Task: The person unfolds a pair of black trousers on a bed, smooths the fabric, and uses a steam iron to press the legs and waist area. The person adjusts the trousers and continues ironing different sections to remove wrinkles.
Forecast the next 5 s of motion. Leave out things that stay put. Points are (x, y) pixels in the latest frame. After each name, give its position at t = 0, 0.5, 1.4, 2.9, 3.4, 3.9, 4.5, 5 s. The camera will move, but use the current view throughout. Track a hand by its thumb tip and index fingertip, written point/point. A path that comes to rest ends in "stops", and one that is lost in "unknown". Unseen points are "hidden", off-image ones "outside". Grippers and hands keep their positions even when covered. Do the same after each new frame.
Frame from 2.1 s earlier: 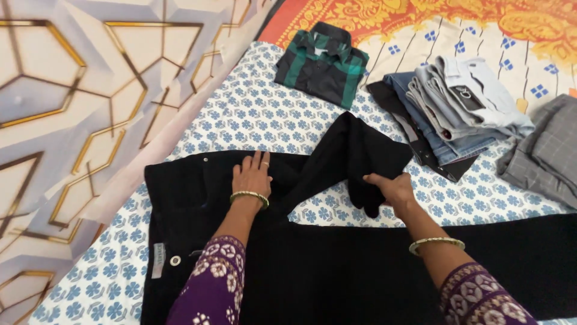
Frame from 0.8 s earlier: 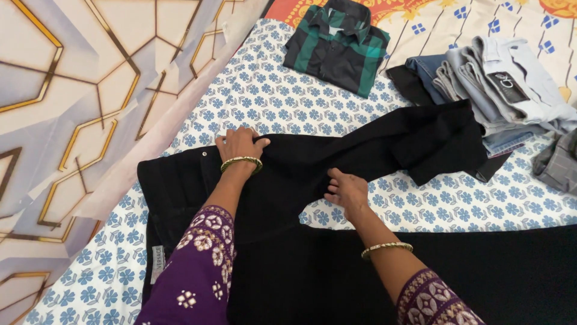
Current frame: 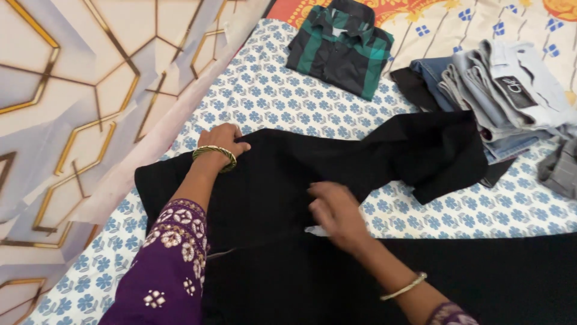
left hand: (250, 146)/(238, 139) (201, 173)/(185, 156) (190, 163)/(171, 173) (257, 238)/(246, 208) (303, 273)/(301, 240) (325, 282)/(329, 249) (326, 268)/(302, 238) outside
right hand: (318, 205)/(319, 190) (292, 190)/(305, 162) (244, 201)/(254, 164) (271, 241)/(270, 212) (317, 270)/(323, 239) (380, 281)/(401, 254) (422, 307)/(453, 288) outside

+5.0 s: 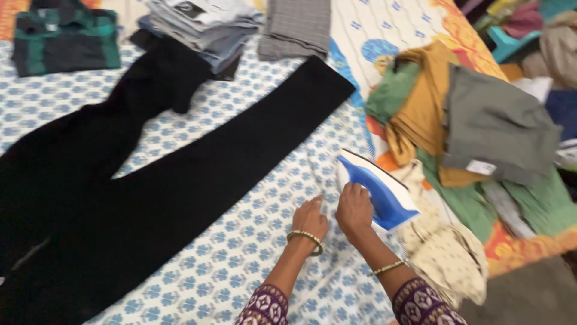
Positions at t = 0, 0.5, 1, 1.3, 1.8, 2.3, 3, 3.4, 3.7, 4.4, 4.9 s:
blue and white steam iron: (377, 191) (394, 188) (279, 184) (241, 191) (193, 193) (156, 178) (150, 174) (120, 184) (102, 194) (62, 237) (28, 263)
left hand: (321, 214)/(318, 197) (353, 203)/(346, 199) (284, 165)/(284, 167) (151, 210)/(152, 211) (107, 225)/(105, 205) (122, 197)/(126, 185) (111, 194)/(108, 189) (104, 194)/(112, 184) (61, 230)/(51, 228) (19, 291)/(7, 308) (27, 300)/(20, 310)
right hand: (343, 204)/(347, 188) (359, 210)/(372, 195) (286, 170)/(293, 171) (225, 188)/(243, 169) (187, 191)/(208, 174) (165, 190)/(181, 168) (163, 187)/(177, 166) (132, 205)/(145, 179) (116, 214)/(124, 184) (78, 249)/(90, 214) (50, 271)/(66, 234)

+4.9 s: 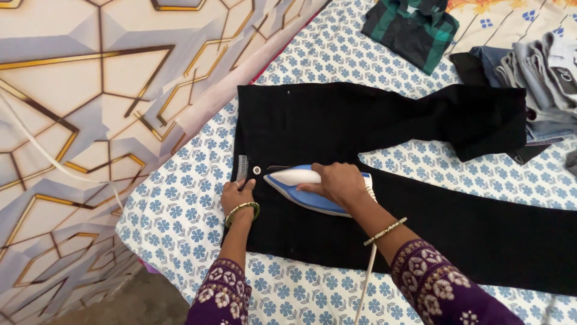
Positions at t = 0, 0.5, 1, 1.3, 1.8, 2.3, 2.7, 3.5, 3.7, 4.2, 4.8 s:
blue and white steam iron: (317, 189) (322, 194) (323, 199) (319, 200) (331, 203) (323, 200) (322, 209) (332, 210) (330, 218) (340, 235) (345, 240)
left hand: (254, 181)/(244, 181) (256, 187)/(245, 190) (256, 188)/(246, 192) (275, 201)/(265, 199) (301, 218)/(293, 213) (299, 223)/(293, 218) (294, 227)/(290, 226) (297, 232)/(288, 226) (295, 236)/(285, 233) (289, 249)/(278, 246) (291, 253)/(277, 242)
right hand: (297, 191)/(314, 171) (304, 184)/(325, 174) (303, 196)/(323, 180) (302, 197)/(319, 180) (314, 193)/(333, 181) (308, 186)/(321, 178) (307, 195)/(317, 186) (317, 195)/(330, 188) (316, 204)/(327, 194) (324, 230)/(332, 214) (326, 233)/(334, 215)

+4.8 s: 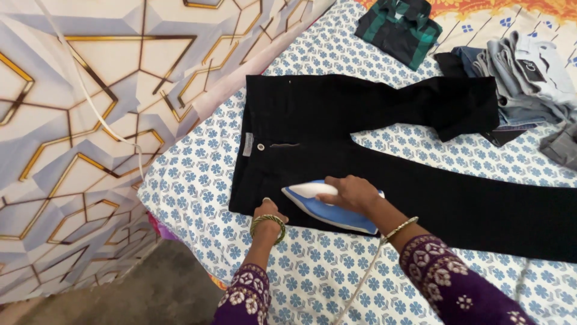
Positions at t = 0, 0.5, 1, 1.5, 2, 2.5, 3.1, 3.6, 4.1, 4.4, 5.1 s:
blue and white steam iron: (334, 204) (330, 208) (332, 210) (341, 213) (338, 212) (357, 208) (330, 212) (341, 200) (321, 195) (318, 191) (306, 196)
left hand: (286, 220)/(274, 212) (277, 218)/(270, 213) (266, 211)/(262, 202) (268, 205)/(265, 198) (271, 205)/(266, 197) (280, 207)/(273, 207) (276, 201)/(271, 201) (266, 202)/(262, 188) (255, 181)/(237, 175) (253, 181)/(242, 176) (249, 180)/(239, 174)
right hand: (317, 196)/(325, 184) (312, 201)/(323, 187) (317, 216)/(321, 198) (328, 220)/(333, 201) (323, 217)/(330, 200) (342, 214)/(347, 194) (316, 222)/(322, 202) (325, 188)/(340, 182) (305, 188)/(317, 180) (304, 181)/(317, 175) (287, 194)/(299, 183)

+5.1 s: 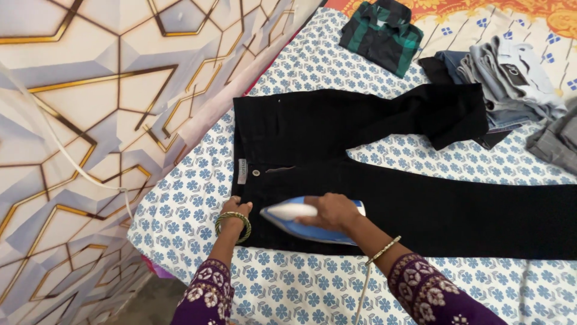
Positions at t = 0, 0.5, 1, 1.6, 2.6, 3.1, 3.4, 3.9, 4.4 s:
blue and white steam iron: (315, 218) (333, 229) (362, 213) (332, 203) (357, 206) (407, 203) (435, 214) (375, 200) (364, 225)
left hand: (250, 203)/(238, 198) (256, 203)/(243, 184) (283, 195)/(269, 180) (261, 175)/(247, 177) (319, 238)/(303, 194) (334, 225)/(317, 180) (336, 233)/(319, 184) (323, 201)/(305, 182) (313, 213)/(287, 194)
right hand: (296, 220)/(305, 204) (321, 241)/(324, 221) (345, 201)/(357, 192) (316, 203)/(324, 190) (341, 190)/(357, 188) (394, 183)/(410, 183) (427, 194)/(439, 200) (360, 189)/(372, 179) (347, 228)/(353, 212)

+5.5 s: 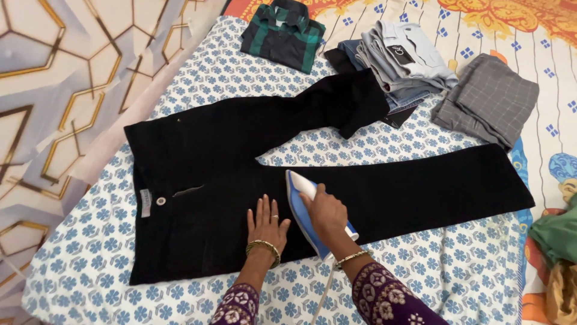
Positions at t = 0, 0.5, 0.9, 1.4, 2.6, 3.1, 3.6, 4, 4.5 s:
blue and white steam iron: (316, 212) (369, 191) (391, 191) (342, 216) (384, 193) (309, 205) (358, 235) (404, 211) (451, 182)
left hand: (288, 219)/(273, 201) (302, 229)/(285, 203) (303, 230)/(284, 202) (286, 209)/(272, 199) (301, 204)/(283, 187) (252, 195)/(233, 191) (314, 207)/(294, 190) (370, 211)/(353, 192) (375, 214)/(362, 191)
right hand: (300, 194)/(320, 195) (365, 170)/(382, 178) (387, 172)/(405, 182) (329, 201)/(344, 196) (372, 175)/(385, 177) (288, 200)/(299, 187) (338, 231)/(346, 215) (396, 190)/(412, 193) (439, 158)/(456, 165)

